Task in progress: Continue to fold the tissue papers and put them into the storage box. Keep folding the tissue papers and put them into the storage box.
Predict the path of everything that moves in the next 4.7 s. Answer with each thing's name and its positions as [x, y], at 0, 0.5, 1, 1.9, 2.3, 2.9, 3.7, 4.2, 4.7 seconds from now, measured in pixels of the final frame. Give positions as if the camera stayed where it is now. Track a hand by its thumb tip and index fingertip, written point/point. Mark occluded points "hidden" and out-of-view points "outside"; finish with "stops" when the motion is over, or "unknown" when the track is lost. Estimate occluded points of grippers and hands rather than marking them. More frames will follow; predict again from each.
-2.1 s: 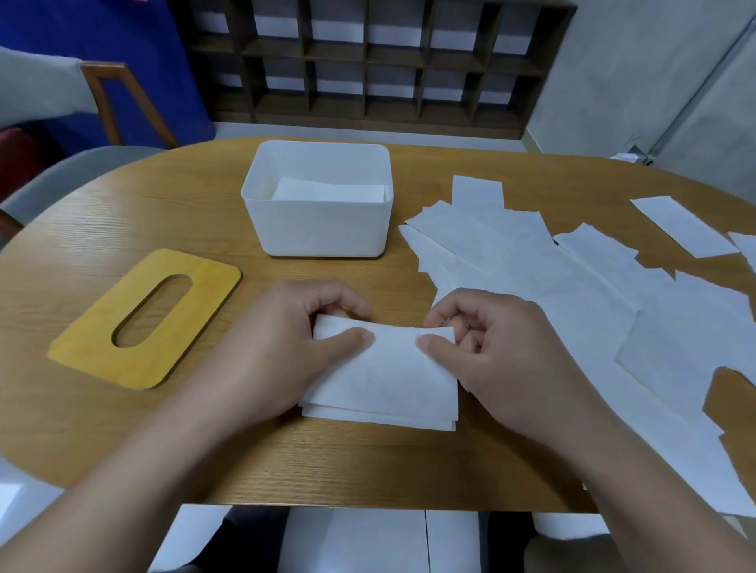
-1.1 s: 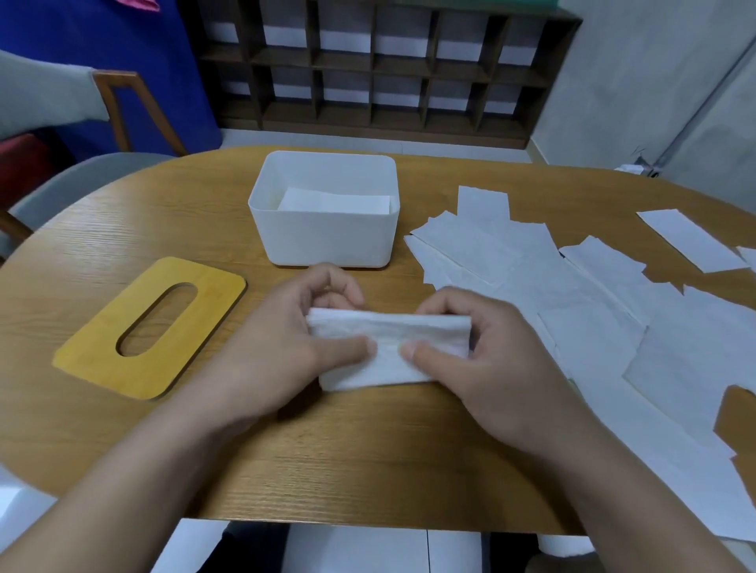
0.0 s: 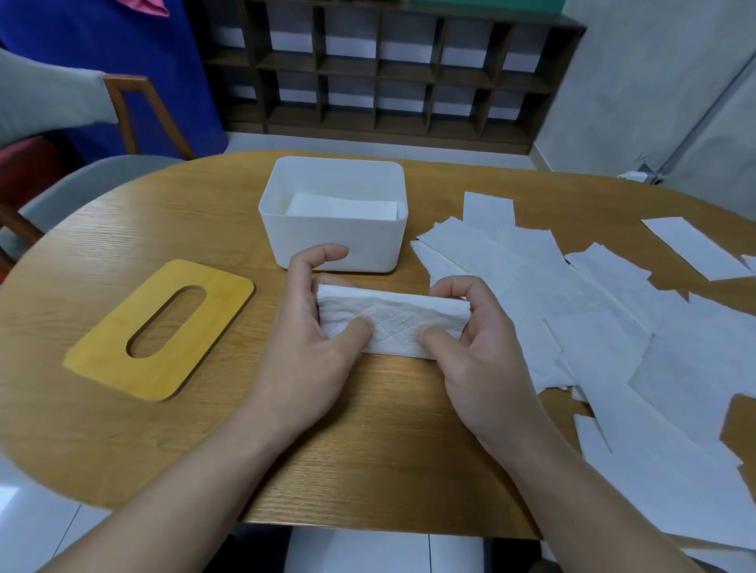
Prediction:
white tissue stack: [393, 321] [394, 317] [383, 265] [340, 198] [353, 202] [359, 207] stops
left hand: [365, 321]/[344, 253] [352, 309]/[320, 242] [353, 258]/[340, 254] [299, 182]/[313, 195] [311, 188]/[324, 187] [352, 212]/[362, 207] [459, 336]/[469, 335] [458, 339]/[467, 339] [456, 334]/[467, 331]
right hand: [420, 328]/[429, 297] [440, 305]/[448, 275] [445, 272]/[452, 266] [372, 180]/[387, 204] [397, 179]/[387, 192] [396, 174]/[393, 178] [497, 330]/[504, 325] [506, 323]/[505, 344] [491, 324]/[500, 338]

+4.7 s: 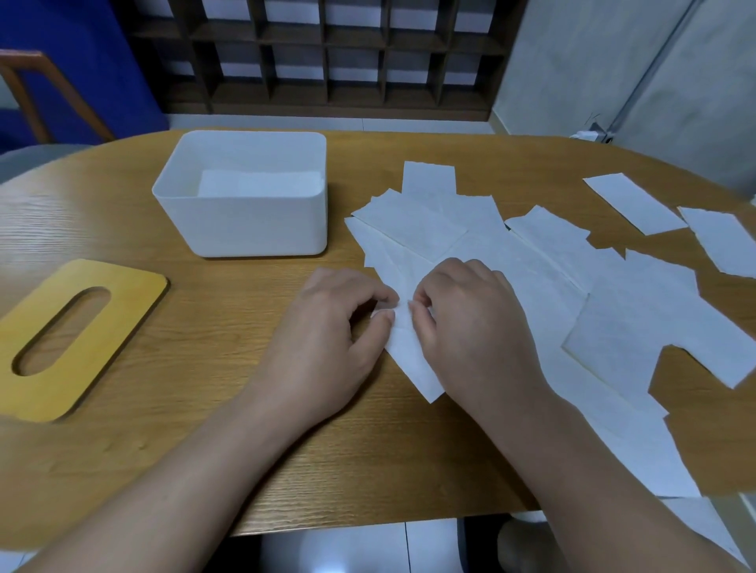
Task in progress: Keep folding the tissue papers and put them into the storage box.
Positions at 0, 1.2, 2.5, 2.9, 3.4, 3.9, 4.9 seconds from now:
white tissue sheet: [411, 352] [341, 379] [340, 401] [340, 401] [340, 401] [340, 401] hidden
white tissue sheet: hidden hidden [414, 344] [414, 344] [418, 345] [368, 343] [322, 396]
left hand: [385, 314]/[397, 309] [345, 333]/[347, 323] [372, 366]/[380, 356] [365, 360]/[374, 345] [366, 358]/[376, 345] [342, 322]/[353, 313] [310, 339]/[300, 351]
right hand: [424, 299]/[434, 313] [383, 342]/[383, 325] [429, 296]/[426, 314] [401, 317]/[419, 315] [412, 304]/[423, 321] [380, 323]/[379, 341] [377, 346]/[388, 356]

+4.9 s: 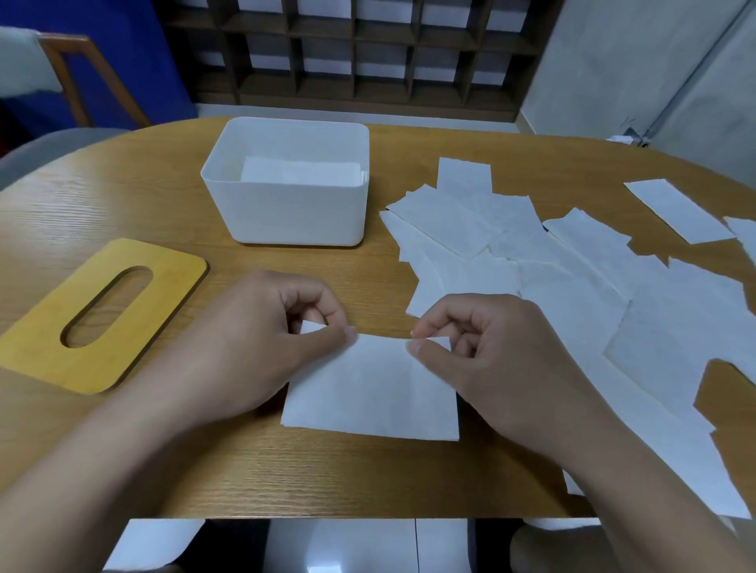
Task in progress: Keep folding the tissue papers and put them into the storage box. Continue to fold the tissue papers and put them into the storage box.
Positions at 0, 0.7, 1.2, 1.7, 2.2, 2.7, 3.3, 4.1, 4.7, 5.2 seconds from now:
white tissue sheet: [372, 385] [388, 393] [388, 393] [388, 393] [388, 393] hidden hidden hidden hidden hidden
white tissue sheet: hidden [456, 284] [457, 285] [446, 298] [410, 310] [363, 380] [376, 384] [352, 290] [348, 295] [343, 296]
left hand: [352, 329]/[341, 341] [391, 336]/[390, 338] [409, 333]/[409, 332] [392, 323]/[413, 272] [370, 278]/[381, 280] [354, 342]/[349, 337] [384, 390]/[368, 323] [334, 299]/[314, 235] [321, 300]/[298, 216] [315, 293]/[296, 223]
right hand: [417, 340]/[429, 351] [457, 317]/[466, 312] [479, 306]/[477, 324] [457, 306]/[453, 325] [421, 312]/[419, 285] [418, 343]/[409, 325] [405, 359]/[400, 325] [387, 299]/[405, 243] [374, 310]/[394, 244] [372, 308]/[384, 272]

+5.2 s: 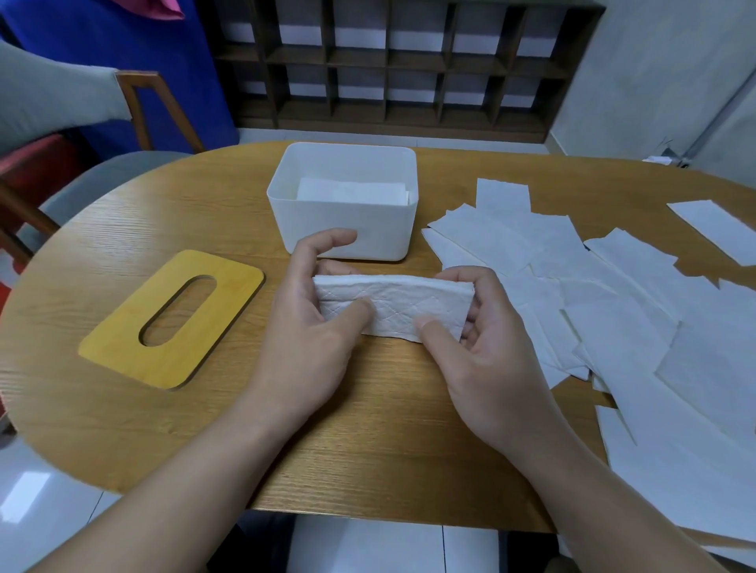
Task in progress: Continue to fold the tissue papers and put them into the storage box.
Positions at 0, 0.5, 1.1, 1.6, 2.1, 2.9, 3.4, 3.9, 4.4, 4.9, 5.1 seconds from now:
white tissue sheet: [393, 307] [401, 286] [353, 135] [352, 184] stops
white tissue sheet: hidden hidden hidden hidden hidden [500, 307] [509, 312] [508, 303] [445, 311] [394, 329] [395, 330]
white tissue sheet: hidden hidden hidden hidden hidden [522, 368] [522, 368] [522, 368] [522, 368] [497, 348] [499, 352]
left hand: [367, 303]/[354, 238] [357, 285]/[334, 227] [311, 150]/[309, 125] [317, 172]/[322, 196] [306, 168]/[314, 214] [474, 297]/[483, 282] [496, 322]/[494, 298] [484, 279]/[493, 266] [408, 274]/[404, 286] [354, 303]/[329, 319] [358, 306]/[343, 311]
right hand: [422, 319]/[434, 285] [450, 296]/[466, 263] [402, 143]/[398, 136] [374, 180]/[382, 196] [351, 199]/[356, 178] [502, 307]/[502, 284] [520, 324]/[520, 313] [520, 323]/[516, 309] [497, 304]/[505, 280] [467, 339]/[478, 325] [467, 349]/[478, 349]

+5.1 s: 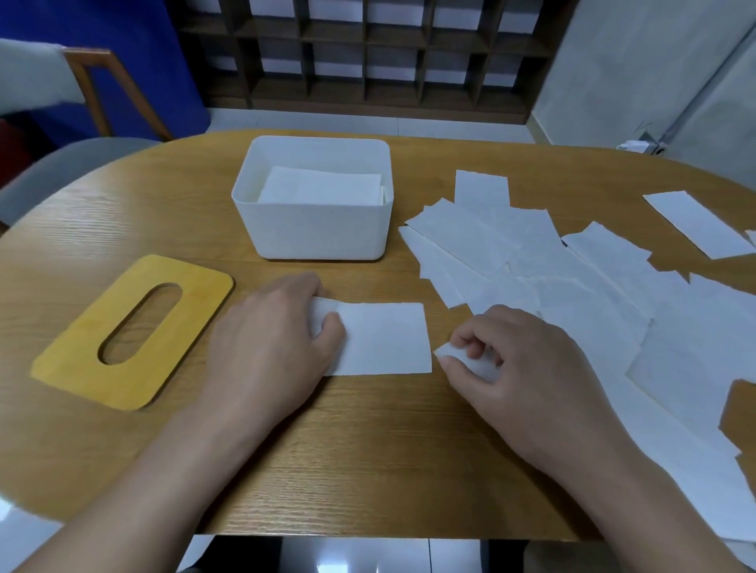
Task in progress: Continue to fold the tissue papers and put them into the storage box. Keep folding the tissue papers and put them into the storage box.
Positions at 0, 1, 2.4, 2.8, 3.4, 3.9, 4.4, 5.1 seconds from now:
white tissue sheet: [475, 362] [430, 330] [453, 376] stops
white tissue sheet: [458, 235] [458, 235] [458, 235] [458, 235] [457, 236] [455, 241] [429, 305] [442, 364]
left hand: [332, 315]/[317, 320] [387, 292]/[390, 300] [411, 335]/[416, 326] [433, 335]/[433, 327] [424, 340]/[426, 328] [422, 338]/[428, 321] [394, 306]/[403, 303] [413, 324]/[410, 319]
right hand: [443, 357]/[454, 356] [514, 290]/[492, 294] [492, 264]/[483, 263] [498, 268]/[487, 278] [506, 268]/[490, 281] [509, 261]/[495, 275] [473, 322]/[464, 329] [490, 328]/[491, 339]

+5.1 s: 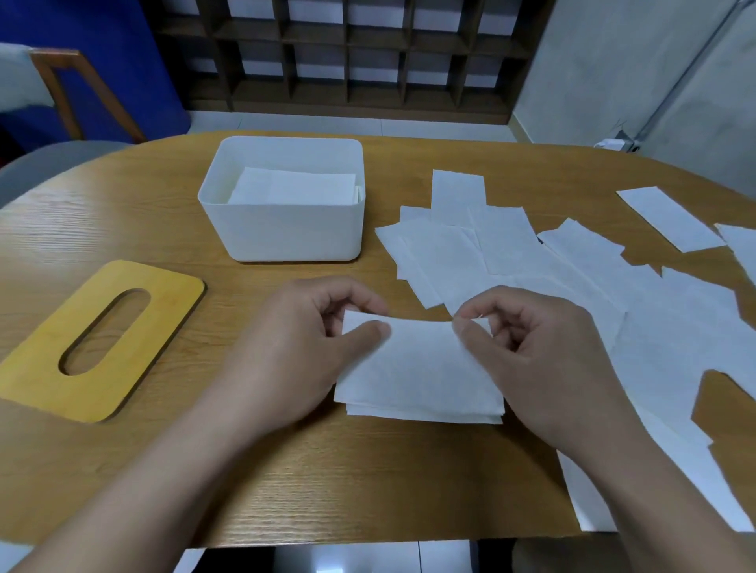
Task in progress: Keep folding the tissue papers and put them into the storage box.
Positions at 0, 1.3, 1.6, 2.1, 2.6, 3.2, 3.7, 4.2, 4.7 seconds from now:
white tissue sheet: [419, 364] [401, 347] [396, 316] [388, 315] [386, 316] [376, 282] [285, 140] [293, 183] [321, 173]
left hand: [386, 324]/[383, 319] [377, 315]/[367, 290] [364, 296]/[353, 256] [364, 319]/[347, 277] [355, 314]/[347, 258] [331, 279]/[298, 248] [222, 157]/[241, 138] [237, 171]/[256, 182] [306, 187]/[318, 187]
right hand: [464, 326]/[465, 337] [419, 330]/[438, 275] [419, 312]/[423, 285] [413, 329]/[423, 280] [410, 323]/[424, 287] [433, 295]/[474, 251] [346, 147]/[340, 140] [321, 182]/[330, 168] [353, 185]/[367, 166]

